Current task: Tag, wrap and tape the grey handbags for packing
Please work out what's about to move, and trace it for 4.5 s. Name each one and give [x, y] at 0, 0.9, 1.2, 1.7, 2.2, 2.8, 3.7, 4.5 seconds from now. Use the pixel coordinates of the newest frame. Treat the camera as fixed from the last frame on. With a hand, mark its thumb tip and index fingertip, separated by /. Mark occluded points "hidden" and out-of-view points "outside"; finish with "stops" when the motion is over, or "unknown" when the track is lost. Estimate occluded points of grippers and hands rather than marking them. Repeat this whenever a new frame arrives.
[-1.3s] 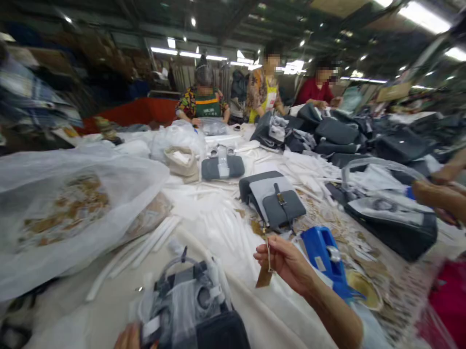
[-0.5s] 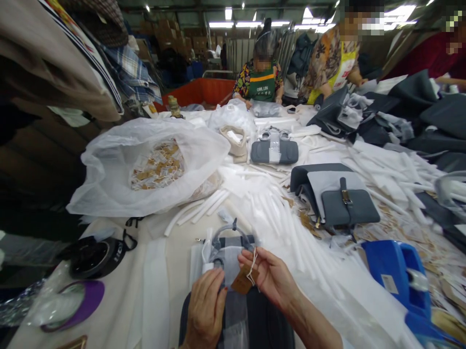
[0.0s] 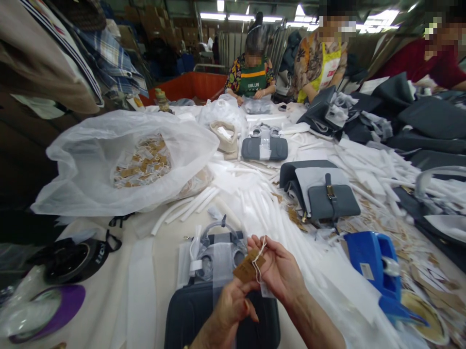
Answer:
brown hang tag with white string: [248, 267] [281, 304] [290, 302] [273, 309] [297, 310] [263, 317] [281, 303] [283, 289]
left hand: [246, 298]/[259, 273] [268, 303]/[266, 284] [278, 300]/[273, 310] [257, 290]/[252, 297] [249, 290]/[248, 296] [245, 280]/[242, 282] [233, 281]/[234, 278] [226, 287]/[233, 277]
right hand: [260, 238]/[263, 239] [288, 253]/[292, 262] [293, 247]/[294, 254] [278, 302]/[269, 265] [306, 324]/[280, 278] [268, 341]/[252, 290] [272, 304]/[275, 304] [284, 287]/[286, 305]

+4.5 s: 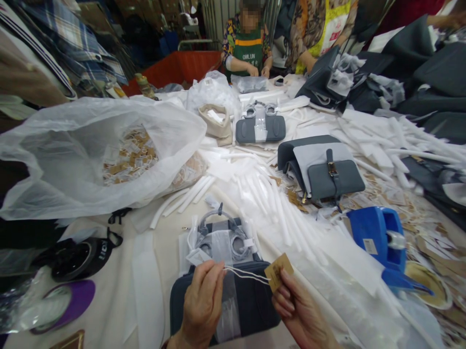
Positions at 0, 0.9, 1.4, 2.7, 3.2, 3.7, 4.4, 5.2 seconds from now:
brown hang tag with white string: [280, 272] [269, 304] [282, 301] [289, 275] [280, 274] [280, 279] [281, 294] [264, 297]
left hand: [221, 275]/[227, 265] [244, 285]/[239, 277] [244, 288]/[239, 285] [232, 307]/[242, 320] [216, 303]/[224, 318] [199, 304]/[213, 313] [221, 301]/[231, 302] [233, 311]/[243, 319]
right hand: [281, 269]/[284, 286] [276, 304]/[249, 270] [287, 301]/[262, 281] [294, 275]/[289, 264] [282, 271]/[279, 268] [284, 276]/[281, 274] [282, 287]/[263, 268] [264, 293]/[253, 294]

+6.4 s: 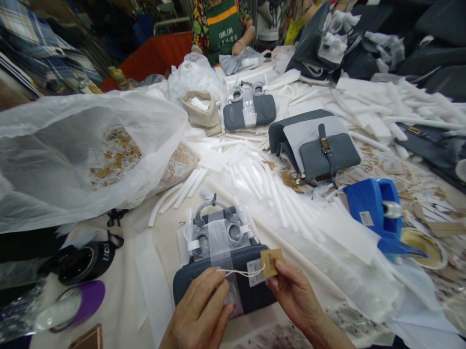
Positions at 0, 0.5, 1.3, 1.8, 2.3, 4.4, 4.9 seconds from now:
brown hang tag with white string: [272, 263] [275, 260] [265, 262] [267, 260] [263, 267] [256, 271] hidden
left hand: [221, 302]/[230, 286] [207, 290]/[222, 279] [212, 298]/[217, 296] [210, 301]/[218, 302] [208, 299]/[217, 304] unknown
right hand: [275, 261]/[266, 262] [278, 262]/[275, 258] [271, 264]/[266, 264] [274, 264]/[275, 261] [280, 264]/[271, 259] [264, 271]/[269, 283] [271, 284]/[261, 264]

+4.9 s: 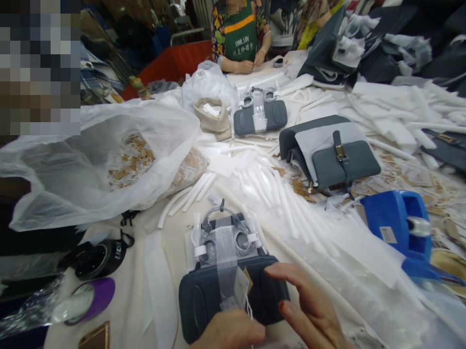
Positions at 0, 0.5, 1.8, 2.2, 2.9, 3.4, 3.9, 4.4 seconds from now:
brown hang tag with white string: hidden hidden [256, 200] [242, 205] [241, 225] [236, 226] [231, 226] [230, 227]
right hand: [280, 302]/[269, 279] [242, 288]/[248, 294] [229, 205]/[230, 210] [225, 209]/[228, 215] [226, 222]/[222, 214] [228, 226]/[228, 211] [224, 223]/[226, 215] [232, 211]/[229, 205]

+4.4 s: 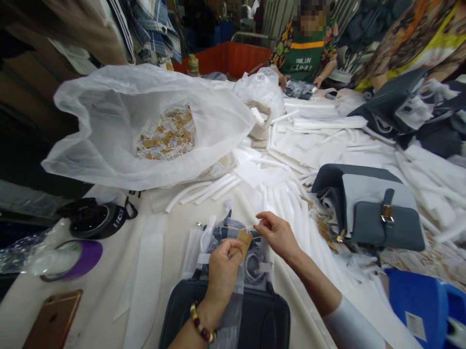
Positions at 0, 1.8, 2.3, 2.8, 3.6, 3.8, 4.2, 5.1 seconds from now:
brown hang tag with white string: [243, 242] [253, 216] [253, 216] hidden hidden hidden hidden hidden
grey handbag with taped wrapping: [229, 296] [231, 288] [266, 229] [304, 164] [303, 148] stops
grey handbag with buckle flap: [370, 208] [370, 208] [370, 208] [370, 208] [370, 208] [370, 208] [371, 209] [312, 251]
left hand: [240, 253]/[242, 247] [187, 295]/[180, 267] unknown
right hand: [256, 228]/[254, 220] [277, 317]/[272, 286] unknown

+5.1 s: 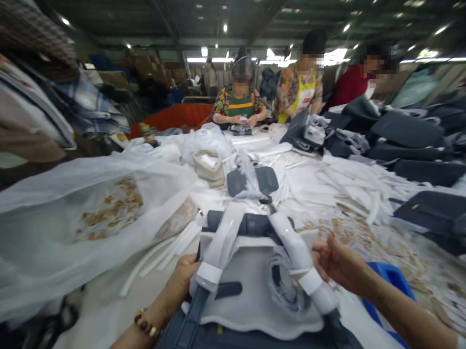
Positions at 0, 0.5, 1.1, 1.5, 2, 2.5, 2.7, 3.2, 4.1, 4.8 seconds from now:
grey handbag with buckle flap: [255, 291] outside outside outside outside outside outside outside outside outside
left hand: [211, 269]/[212, 270] outside outside outside outside outside outside outside outside outside
right hand: [321, 233]/[304, 264] outside/[235, 338] outside outside outside outside outside outside outside outside

